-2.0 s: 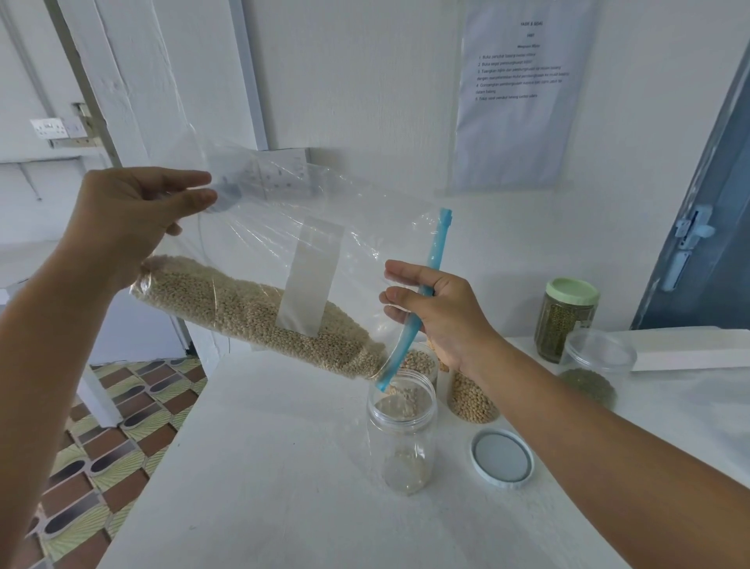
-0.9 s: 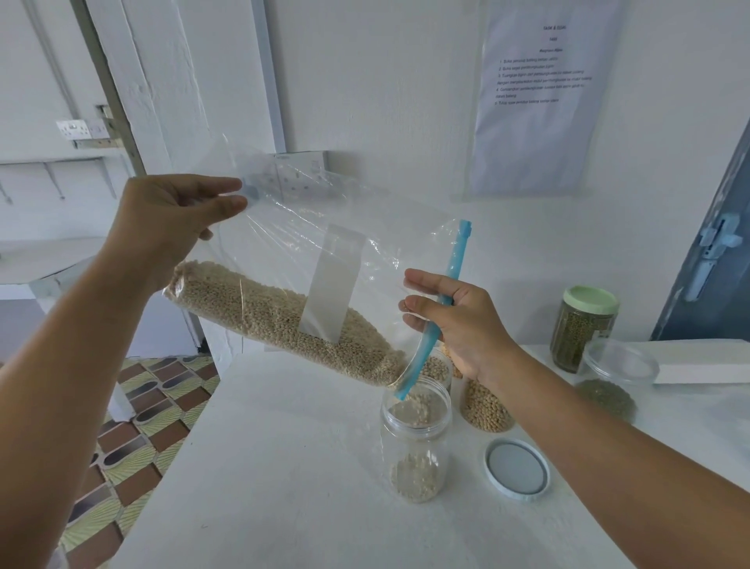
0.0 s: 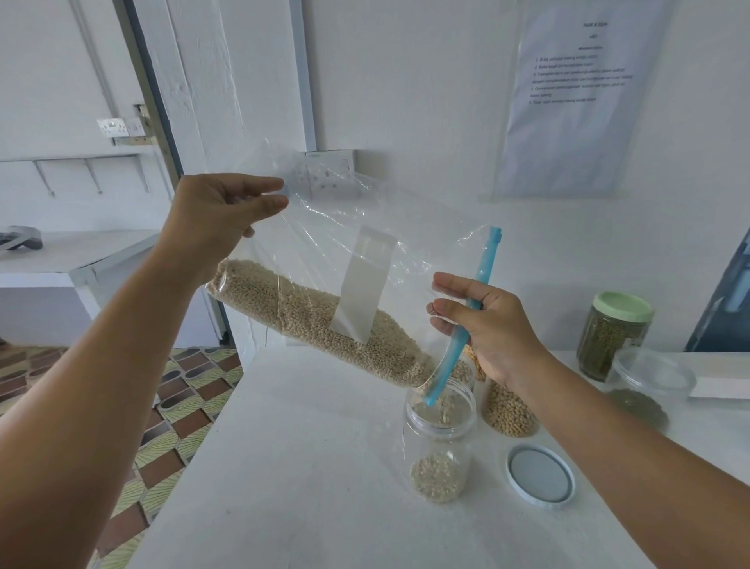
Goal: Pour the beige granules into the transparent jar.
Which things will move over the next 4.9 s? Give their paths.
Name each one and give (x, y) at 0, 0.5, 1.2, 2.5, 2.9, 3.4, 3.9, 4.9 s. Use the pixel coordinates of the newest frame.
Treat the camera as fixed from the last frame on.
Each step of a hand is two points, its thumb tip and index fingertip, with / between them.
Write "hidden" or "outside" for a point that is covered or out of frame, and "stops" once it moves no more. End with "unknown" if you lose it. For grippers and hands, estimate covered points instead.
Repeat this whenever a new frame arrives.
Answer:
clear plastic zip bag with blue seal: (352, 276) (353, 275) (356, 273) (355, 270) (353, 270) (346, 264) stops
left hand: (284, 196)/(278, 177) (286, 194)/(278, 174) (292, 189)/(286, 169) (291, 181)/(285, 162) (289, 182)/(284, 164) (278, 172)/(272, 155) (271, 169)/(266, 152) (271, 175)/(267, 160)

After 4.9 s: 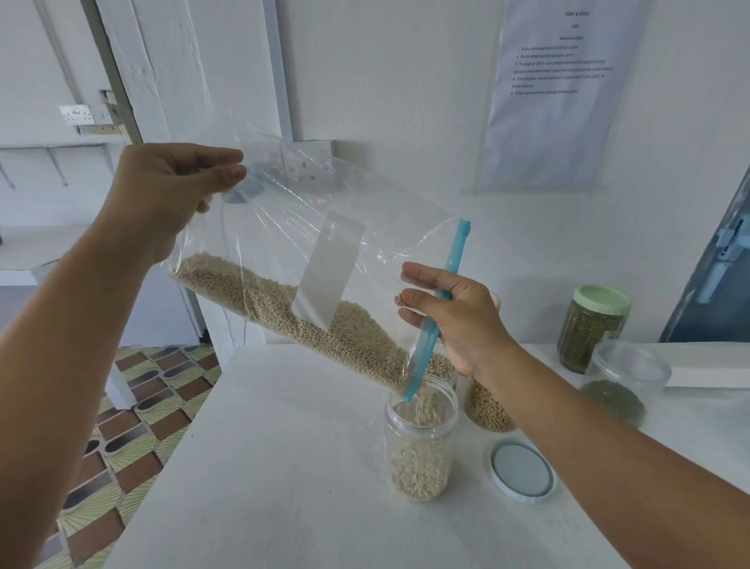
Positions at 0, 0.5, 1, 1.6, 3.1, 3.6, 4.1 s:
left hand: (239, 165)/(235, 149) (241, 166)/(236, 150) (242, 164)/(237, 148) (244, 163)/(238, 143) (240, 147)/(236, 129) stops

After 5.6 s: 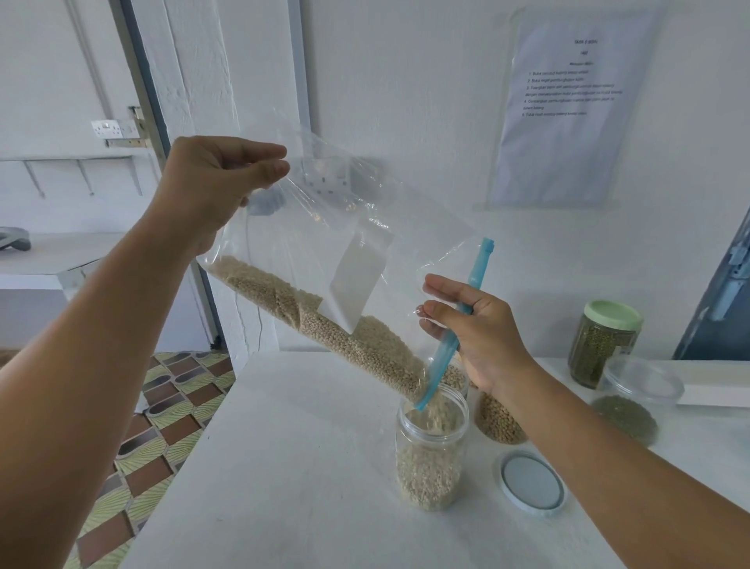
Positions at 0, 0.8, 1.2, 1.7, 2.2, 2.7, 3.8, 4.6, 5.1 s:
clear plastic zip bag with blue seal: (345, 267) (347, 271) (346, 269) (351, 271) (352, 272) (354, 272) (361, 268) stops
left hand: (281, 164)/(276, 147) (283, 168)/(279, 149) (283, 165)/(278, 146) (288, 167)/(283, 150) (294, 172)/(290, 155) (301, 171)/(295, 151) (310, 167)/(303, 145) (301, 158)/(293, 137) (305, 161)/(299, 142)

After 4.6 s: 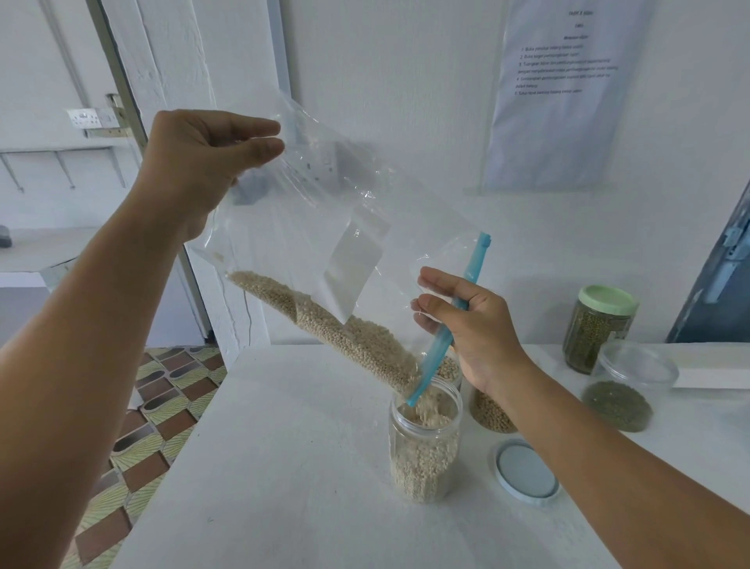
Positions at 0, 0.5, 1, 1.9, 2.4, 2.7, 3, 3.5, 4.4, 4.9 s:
clear plastic zip bag with blue seal: (340, 252) (342, 254) (346, 254) (350, 258) (353, 260) (351, 258) (349, 254) (347, 254) (349, 255) (353, 264)
left hand: (278, 141)/(269, 119) (283, 144)/(276, 124) (288, 144)/(279, 124) (299, 154)/(287, 130) (304, 155)/(294, 130) (301, 149)/(291, 125) (295, 143)/(284, 117) (293, 141)/(282, 119) (298, 156)/(286, 126) (296, 206)/(311, 170)
right hand: (420, 300)/(422, 275) (421, 302)/(424, 278) (423, 303)/(425, 279) (426, 310)/(428, 285) (427, 312)/(428, 287) (426, 308)/(427, 283) (427, 305)/(428, 281) (426, 307)/(427, 282) (430, 309)/(430, 284) (431, 313)/(430, 289)

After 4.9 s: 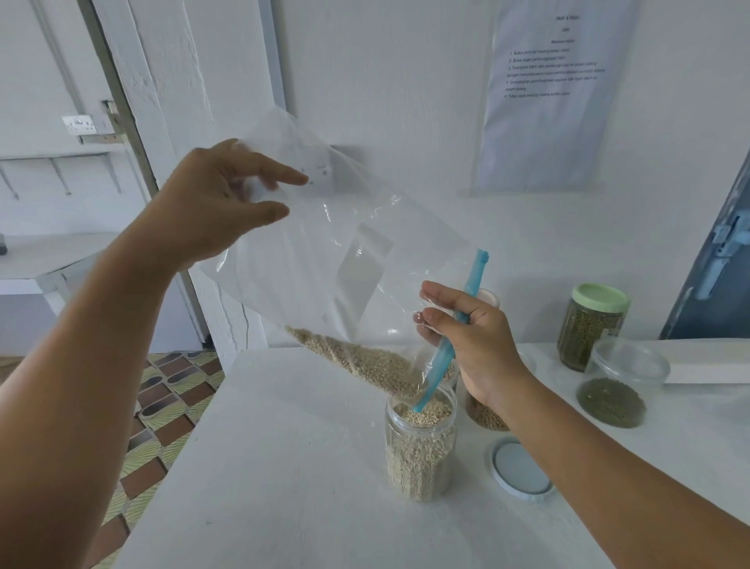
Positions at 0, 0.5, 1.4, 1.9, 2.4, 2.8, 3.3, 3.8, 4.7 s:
left hand: (289, 210)/(304, 174) (285, 217)/(299, 202) (277, 233)/(299, 223) (272, 194)/(292, 190) (277, 195)/(303, 191) (265, 180)/(292, 172) (292, 212)/(309, 196) (290, 236)/(306, 208) (350, 367)/(354, 351)
right hand: (425, 313)/(424, 289) (432, 318)/(420, 299) (418, 324)/(417, 302) (427, 317)/(423, 300) (424, 322)/(424, 303) (430, 316)/(425, 299) (422, 327)/(424, 306) (423, 329)/(419, 308) (428, 334)/(413, 315)

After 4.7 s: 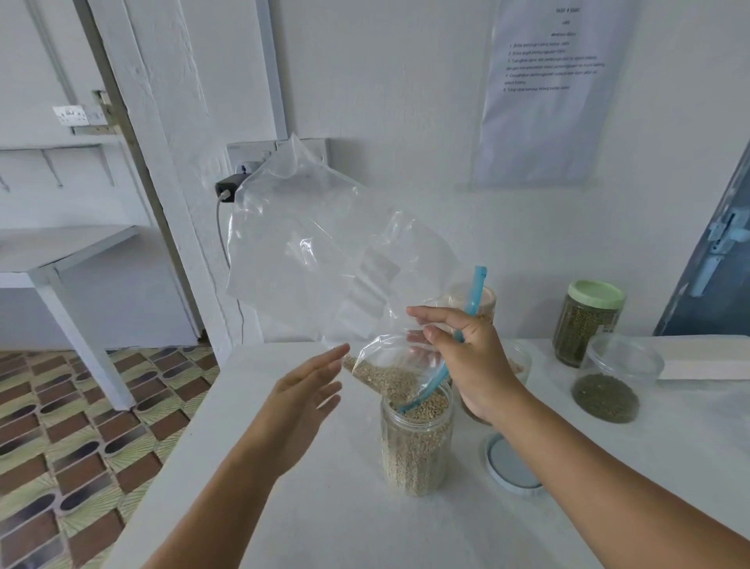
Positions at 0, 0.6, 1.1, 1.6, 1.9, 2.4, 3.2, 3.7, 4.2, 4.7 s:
clear plastic zip bag with blue seal: (349, 272) (383, 282) (387, 278) (383, 281) (385, 285) (383, 300) (386, 306) (388, 294) (387, 287) (392, 303)
left hand: (346, 362)/(350, 346) (360, 346)/(367, 327) (357, 336)/(367, 322) (365, 331)/(369, 315) (364, 331)/(370, 319) (377, 339)/(376, 322) (379, 344)/(388, 327) (371, 345)/(386, 337) (380, 340)/(392, 334) (397, 362)/(409, 339)
right hand: (425, 329)/(410, 310) (420, 339)/(418, 314) (426, 343)/(425, 319) (432, 336)/(427, 317) (431, 339)/(427, 322) (430, 341)/(426, 324) (430, 338)/(428, 320) (439, 337)/(429, 323) (423, 352)/(425, 318) (423, 344)/(426, 317)

